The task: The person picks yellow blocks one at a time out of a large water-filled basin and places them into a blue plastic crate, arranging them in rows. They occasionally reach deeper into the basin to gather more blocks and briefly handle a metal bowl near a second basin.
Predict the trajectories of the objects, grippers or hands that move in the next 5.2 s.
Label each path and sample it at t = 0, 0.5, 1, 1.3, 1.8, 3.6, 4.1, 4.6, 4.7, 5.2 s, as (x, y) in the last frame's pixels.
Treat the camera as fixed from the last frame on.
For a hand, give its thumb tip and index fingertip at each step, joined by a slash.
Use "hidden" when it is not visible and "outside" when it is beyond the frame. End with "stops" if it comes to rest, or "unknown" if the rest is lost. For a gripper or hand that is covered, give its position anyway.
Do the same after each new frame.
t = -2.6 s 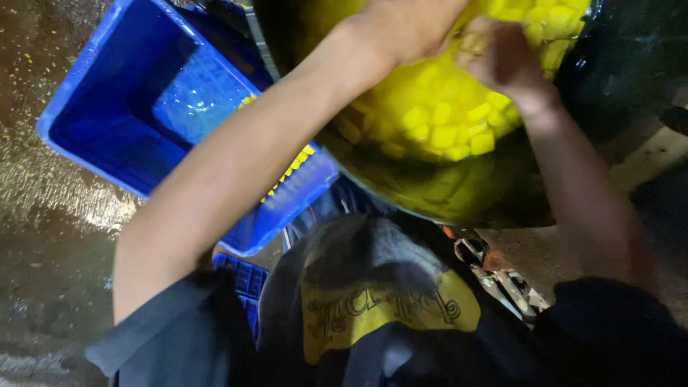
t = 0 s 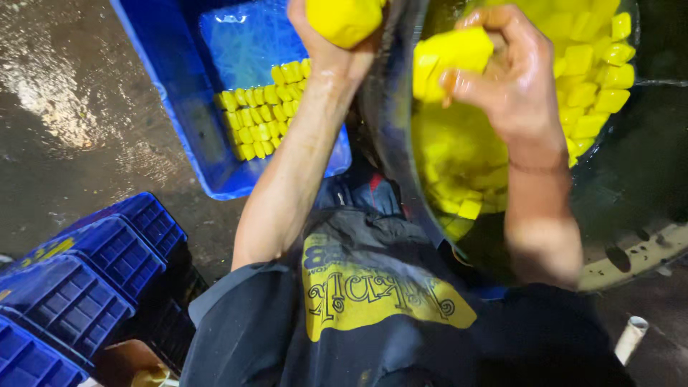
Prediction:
stack of yellow blocks: (344, 17) (298, 104) (258, 84) (255, 86) hidden hidden hidden hidden hidden hidden
stack of yellow blocks: hidden hidden hidden hidden hidden (501, 59) (429, 38) (343, 14) (353, 31) (291, 67)
handful of yellow blocks: hidden hidden hidden hidden hidden hidden hidden (420, 80) (360, 96) hidden
left hand: outside (262, 69)/(304, 63) (271, 114)/(251, 100) (266, 108)/(240, 90) unknown
right hand: (446, 75)/(465, 31) (265, 100)/(258, 80) (223, 81)/(242, 68) (265, 60)/(269, 51) (490, 133)/(505, 123) (503, 55)/(514, 49) (454, 30)/(465, 15) (414, 98)/(428, 53) (349, 116)/(369, 70) (268, 59)/(270, 52)

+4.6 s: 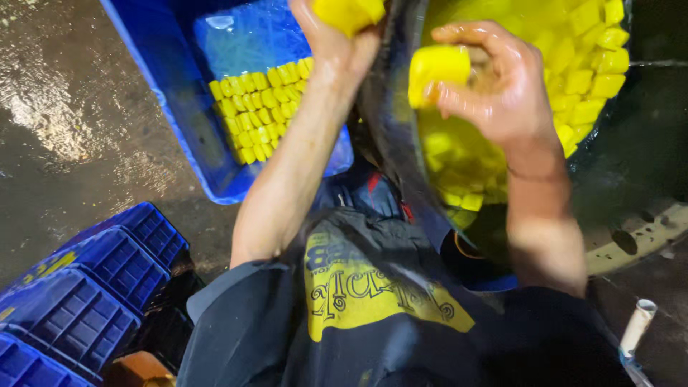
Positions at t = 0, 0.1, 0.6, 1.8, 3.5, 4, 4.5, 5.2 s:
stack of yellow blocks: (348, 13) (359, 30) (296, 70) hidden hidden hidden hidden hidden
handful of yellow blocks: (439, 73) (380, 93) hidden hidden hidden hidden hidden hidden
stack of yellow blocks: hidden hidden hidden hidden (505, 49) (431, 33) (345, 15) (235, 57)
left hand: outside (325, 9)/(344, 1) (258, 54)/(299, 44) (497, 126)/(507, 110) (496, 13)/(510, 13) unknown
right hand: (434, 92)/(445, 45) (370, 114)/(388, 66) (273, 63)/(274, 56) (470, 142)/(484, 131) (516, 35)/(531, 22) (460, 81)/(473, 63) (439, 112)/(448, 64) (217, 56)/(235, 41)

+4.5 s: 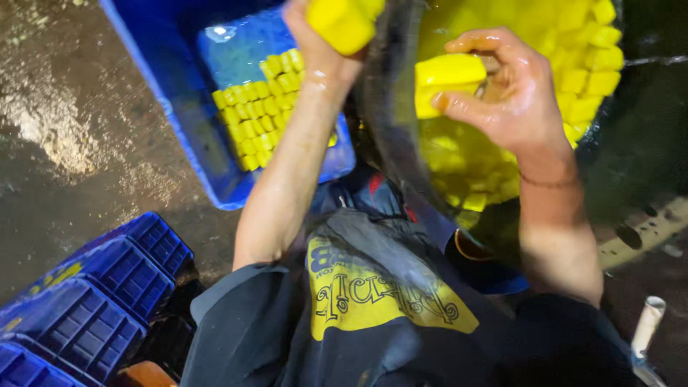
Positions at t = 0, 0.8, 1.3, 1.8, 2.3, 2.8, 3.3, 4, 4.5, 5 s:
stack of yellow blocks: (344, 19) (237, 67) (244, 53) hidden hidden hidden hidden hidden hidden hidden
stack of yellow blocks: hidden hidden hidden hidden hidden hidden (497, 25) outside outside outside
handful of yellow blocks: hidden hidden hidden hidden hidden hidden hidden hidden (503, 75) (374, 45)
left hand: outside (235, 103)/(260, 97) (231, 76)/(247, 77) unknown
right hand: (440, 107)/(448, 60) (220, 66)/(237, 51) (258, 58)/(258, 43) (478, 123)/(489, 118) (461, 103)/(462, 98) (466, 11)/(465, 3) (493, 27)/(498, 17) (482, 78)/(503, 59) (501, 67)/(501, 53) (371, 66)/(374, 17)

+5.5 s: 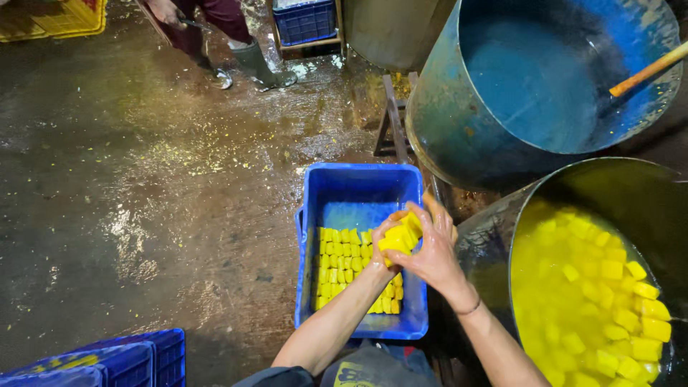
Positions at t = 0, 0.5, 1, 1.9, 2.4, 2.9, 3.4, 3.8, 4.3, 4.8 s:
large dark metal basin: (591, 285) (591, 285) (591, 285) (591, 285) (591, 285) (591, 285) (591, 285) (649, 316) (643, 317) (633, 336)
stack of yellow blocks: (400, 239) (395, 267) (416, 258) (408, 219) (383, 231) (381, 226) (386, 221) stops
left hand: (395, 220)/(405, 210) (369, 237)/(390, 242) (321, 226)/(315, 222) (316, 265)/(305, 250) (315, 260)/(304, 244) (314, 259)/(300, 242) (384, 261)/(365, 233) (602, 344)/(627, 331) outside/(534, 371) outside/(535, 379)
right hand: (391, 255)/(407, 216) (396, 262)/(387, 254) (421, 252)/(406, 247) (403, 210)/(400, 210) (359, 222)/(383, 212) (359, 226)/(384, 212) (429, 285)/(434, 259) outside outside outside

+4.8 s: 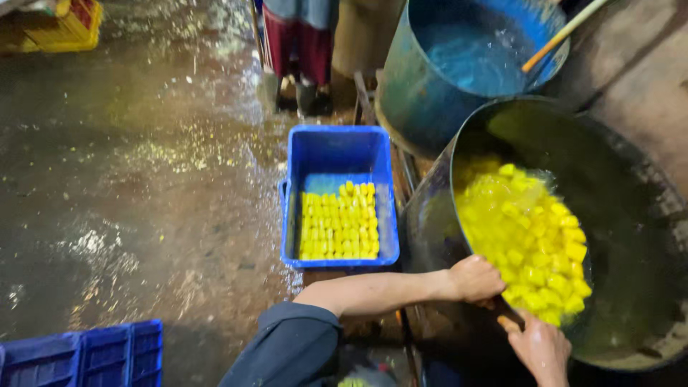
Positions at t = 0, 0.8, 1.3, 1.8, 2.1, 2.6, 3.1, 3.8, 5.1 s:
large dark metal basin: (554, 236) (549, 220) stops
stack of yellow blocks: hidden hidden hidden hidden hidden hidden hidden (521, 207) (418, 143)
left hand: (491, 306)/(487, 289) (503, 259)/(498, 259) (461, 238)/(460, 240) (470, 233)/(470, 233) (461, 227)/(460, 226) (456, 220)/(453, 218) (471, 214)/(466, 215) (508, 185)/(516, 185) (403, 126)/(415, 125)
right hand: (505, 316)/(518, 305) (514, 284)/(525, 270) (482, 263)/(487, 250) (502, 244)/(501, 244) (486, 252)/(495, 241) (483, 247)/(494, 239) (499, 236)/(499, 230) (547, 216)/(551, 201) (470, 163)/(472, 144)

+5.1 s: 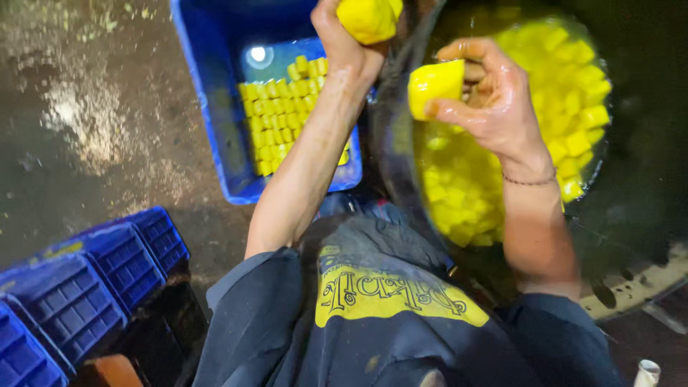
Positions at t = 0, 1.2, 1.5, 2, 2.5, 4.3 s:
stack of yellow blocks: (369, 17) (298, 59) hidden hidden hidden hidden
left hand: outside (247, 103)/(261, 104) (428, 79)/(426, 63) (446, 171)/(448, 177) (458, 100)/(457, 93) (337, 24)/(354, 26)
right hand: (431, 109)/(444, 59) (272, 54)/(281, 46) (451, 162)/(472, 140) (458, 178)/(457, 166) (522, 78)/(538, 62) (377, 127)/(389, 91)

